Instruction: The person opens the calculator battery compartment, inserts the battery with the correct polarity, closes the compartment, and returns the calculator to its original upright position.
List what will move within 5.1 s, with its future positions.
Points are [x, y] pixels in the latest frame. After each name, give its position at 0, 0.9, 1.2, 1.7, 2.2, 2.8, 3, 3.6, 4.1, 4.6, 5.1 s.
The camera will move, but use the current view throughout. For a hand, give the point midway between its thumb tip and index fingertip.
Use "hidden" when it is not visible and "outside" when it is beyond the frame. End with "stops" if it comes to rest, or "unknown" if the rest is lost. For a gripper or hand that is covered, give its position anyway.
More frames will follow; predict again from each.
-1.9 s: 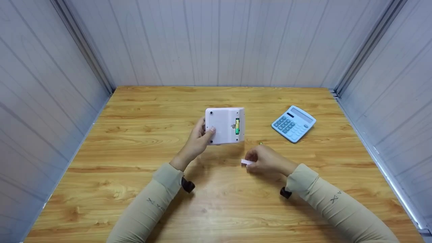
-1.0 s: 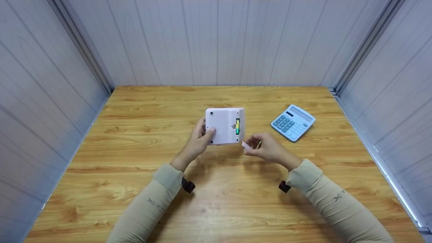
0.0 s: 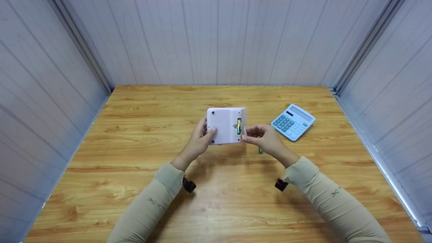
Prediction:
pink calculator: [226, 126] [228, 126] [228, 127] [229, 127] [232, 129] [231, 128] [231, 128] [231, 128] [232, 128] stops
left hand: [214, 121] [215, 121] [216, 122] [217, 122] [220, 124] [219, 124] [219, 123] [218, 123] [219, 123] [223, 127] [224, 128]
right hand: [241, 135] [240, 127] [240, 126] [240, 126] [241, 129] [242, 127] [245, 125] [244, 123] [245, 124] stops

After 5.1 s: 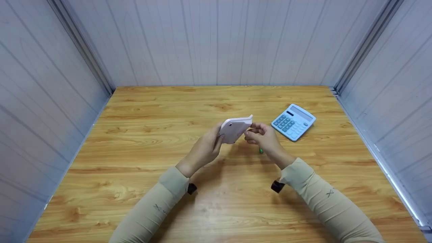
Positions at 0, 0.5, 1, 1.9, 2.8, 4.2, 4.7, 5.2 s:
pink calculator: [235, 129] [236, 127] [236, 128] [235, 132] [233, 132] [212, 129] [202, 129] [198, 132]
left hand: [224, 128] [223, 131] [230, 136] [229, 140] [220, 137] [202, 138] [196, 142] [190, 144]
right hand: [245, 128] [241, 128] [243, 125] [245, 128] [245, 128] [224, 127] [215, 128] [210, 130]

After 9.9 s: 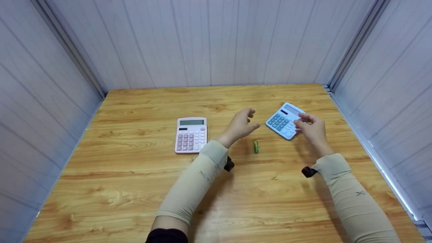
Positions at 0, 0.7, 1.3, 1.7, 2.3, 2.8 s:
left hand: [255, 116] [264, 120] [265, 120] [265, 121] [266, 123] [262, 118]
right hand: [294, 117] [305, 117] [308, 116] [307, 116] [305, 118] [304, 115]

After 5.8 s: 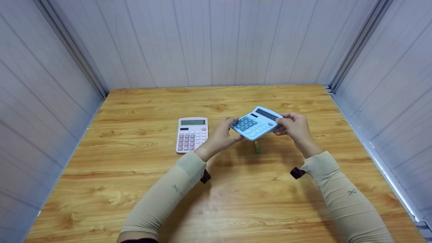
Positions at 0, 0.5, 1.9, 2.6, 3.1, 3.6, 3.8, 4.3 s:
blue calculator: [257, 123] [255, 126] [247, 124] [242, 124] [240, 125] [240, 126] [240, 126] [237, 125]
left hand: [240, 126] [244, 130] [239, 123] [233, 121] [231, 122] [230, 122] [230, 122] [226, 119]
right hand: [274, 117] [270, 119] [265, 113] [256, 115] [251, 117] stops

